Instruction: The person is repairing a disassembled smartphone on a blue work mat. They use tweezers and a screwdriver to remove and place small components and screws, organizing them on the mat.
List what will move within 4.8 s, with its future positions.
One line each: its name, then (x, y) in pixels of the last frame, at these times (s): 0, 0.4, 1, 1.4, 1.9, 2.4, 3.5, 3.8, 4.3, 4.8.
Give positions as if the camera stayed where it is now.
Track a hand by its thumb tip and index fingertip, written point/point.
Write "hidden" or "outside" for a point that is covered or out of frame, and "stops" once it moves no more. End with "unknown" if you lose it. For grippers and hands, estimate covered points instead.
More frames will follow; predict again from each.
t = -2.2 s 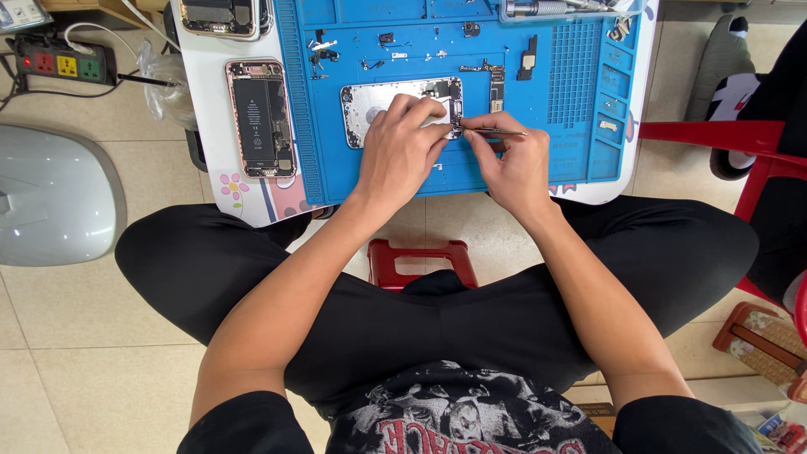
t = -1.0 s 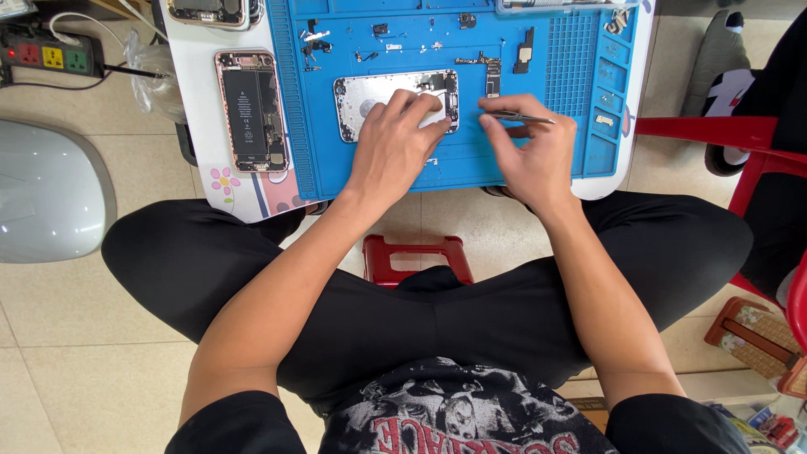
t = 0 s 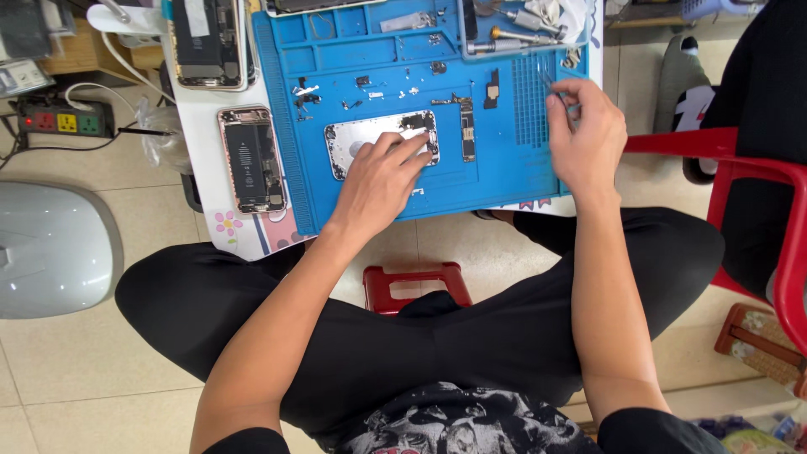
curved metal tweezers: (556, 91) (547, 101) (532, 118) stops
grey precision screwdriver: hidden hidden hidden hidden (533, 28) hidden (470, 139) (465, 141) (460, 147) (458, 145)
right hand: (554, 103)/(558, 92) (549, 131)/(549, 100) (557, 79)/(556, 64) (539, 30)/(543, 11) (530, 29)/(539, 16) (553, 11)/(564, 7) (454, 143)/(457, 141) (451, 145)/(447, 145) (443, 151)/(442, 147) (442, 151)/(443, 147)

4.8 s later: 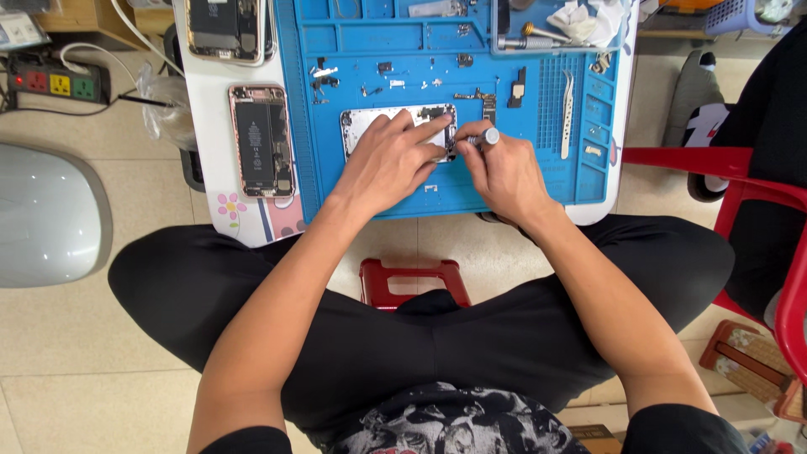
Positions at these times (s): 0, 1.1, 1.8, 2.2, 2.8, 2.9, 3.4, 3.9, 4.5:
grey precision screwdriver: (478, 139) (453, 133) (450, 138) (450, 137) (447, 137) (449, 132) (438, 144) (538, 90) (570, 17)
left hand: (433, 162)/(440, 159) (432, 161)/(439, 158) (432, 163)/(439, 160) (433, 162)/(440, 159) (432, 163)/(440, 158) (433, 163)/(441, 160) (435, 163)/(432, 158) (431, 162)/(447, 149) (434, 162)/(451, 136)
right hand: (462, 143)/(462, 140) (462, 131)/(459, 135) (457, 139)/(452, 126) (456, 135)/(453, 124) (450, 133)/(450, 124) (451, 133)/(449, 118) (442, 144)/(434, 129) (554, 69)/(547, 72) (575, 19)/(570, 5)

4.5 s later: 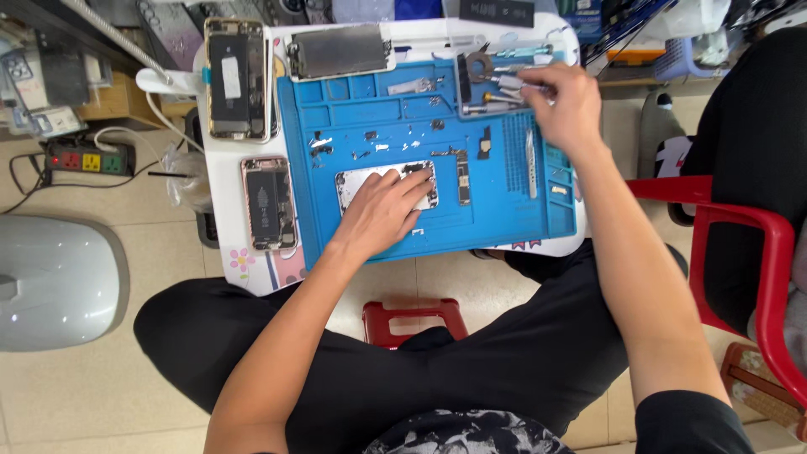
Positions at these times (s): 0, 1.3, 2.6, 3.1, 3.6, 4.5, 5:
curved metal tweezers: (531, 164) (532, 154) (461, 196) (457, 203) (405, 220) (388, 222) (399, 215)
left hand: (416, 208)/(430, 186) (417, 209)/(427, 184) (423, 183)/(429, 194) (418, 188)/(424, 195) (375, 173)/(370, 183) (376, 186)/(375, 200) (376, 191)/(382, 191)
right hand: (524, 86)/(518, 76) (521, 171)/(532, 177) (452, 199)/(449, 186) (437, 199)/(430, 193) (393, 220)/(390, 216) (380, 233)/(377, 231) (386, 223)/(385, 224)

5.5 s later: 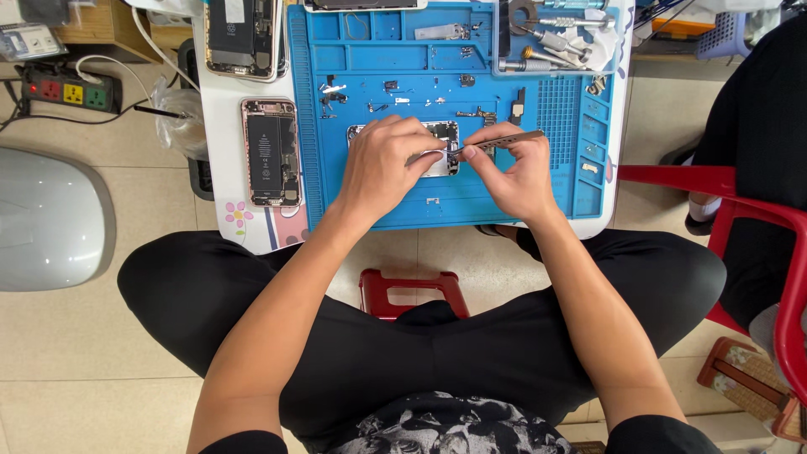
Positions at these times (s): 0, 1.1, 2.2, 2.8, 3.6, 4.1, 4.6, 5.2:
curved metal tweezers: (502, 141) (512, 170) (504, 173) (500, 169) (492, 174) (488, 177) (489, 175) (482, 177)
tiny metal phone part: (450, 153) (458, 138) (453, 141) (461, 167) (453, 174) stops
left hand: (437, 152)/(444, 149) (445, 139)/(453, 128) (454, 146)/(455, 125) (445, 176)/(447, 158) (442, 179)/(441, 172) stops
right hand: (468, 147)/(461, 148) (478, 150)/(474, 152) (475, 152)/(468, 155) (479, 168)/(472, 167) (473, 175)/(466, 172) stops

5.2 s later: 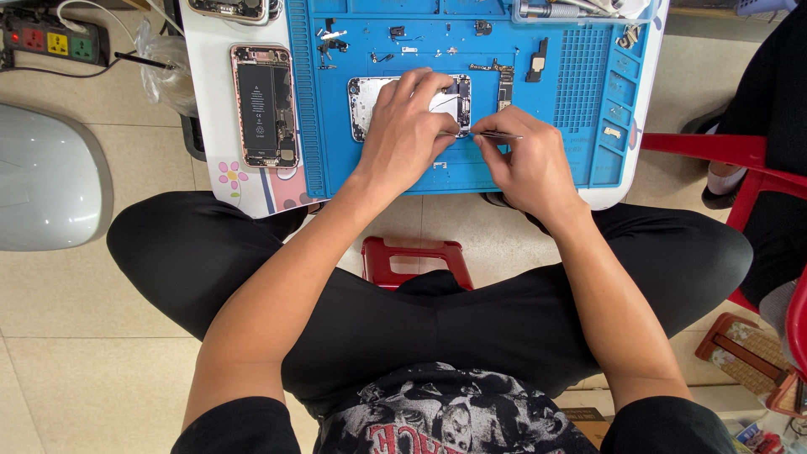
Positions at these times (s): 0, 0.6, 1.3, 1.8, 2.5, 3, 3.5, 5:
curved metal tweezers: (494, 135) (494, 133) (496, 128) (497, 127) (494, 128) (495, 130) (496, 129) (530, 130)
tiny metal phone part: (460, 134) (461, 135) (464, 131) (464, 130) (462, 132) (464, 134) (462, 134) (474, 100)
left hand: (454, 136)/(454, 130) (455, 136)/(452, 130) (450, 137)/(452, 131) (449, 137)/(450, 128) (449, 137)/(451, 129) (450, 138)/(450, 133) (449, 139)/(451, 133) (466, 103)/(468, 102)
right hand: (481, 136)/(476, 130) (480, 133)/(474, 129) (484, 132)/(475, 127) (484, 131)/(475, 126) (484, 133)/(475, 127) (485, 132)/(474, 128) (485, 133)/(475, 128) (498, 110)/(488, 114)

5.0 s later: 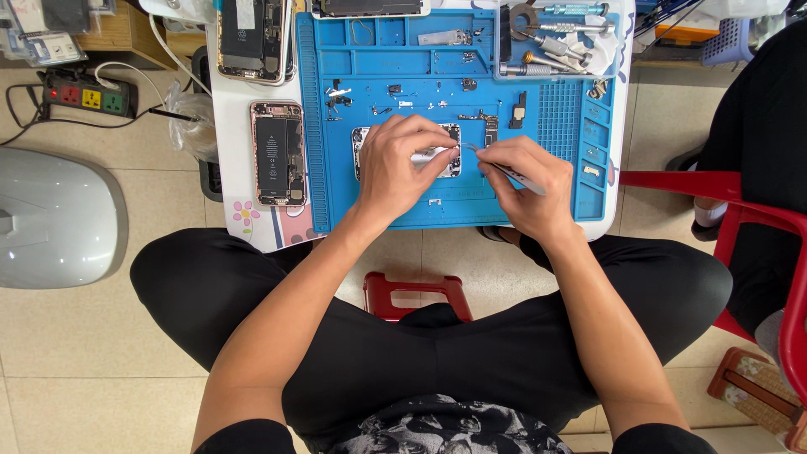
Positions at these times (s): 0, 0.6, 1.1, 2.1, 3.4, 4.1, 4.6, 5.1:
curved metal tweezers: (509, 172) (505, 181) (514, 177) (512, 204) (490, 180) stops
tiny metal phone part: (460, 146) (459, 145) (462, 150) (470, 182) (452, 176) stops
left hand: (454, 149)/(455, 149) (453, 146)/(456, 145) (454, 151)/(458, 148) (463, 182)/(469, 177) (432, 177)/(442, 173) (430, 174)/(444, 167) (430, 170)/(439, 170) (431, 174)/(441, 175)
right hand: (481, 155)/(472, 158) (478, 161)/(465, 164) (478, 162)/(468, 164) (489, 189)/(480, 189) (471, 177)/(465, 174) stops

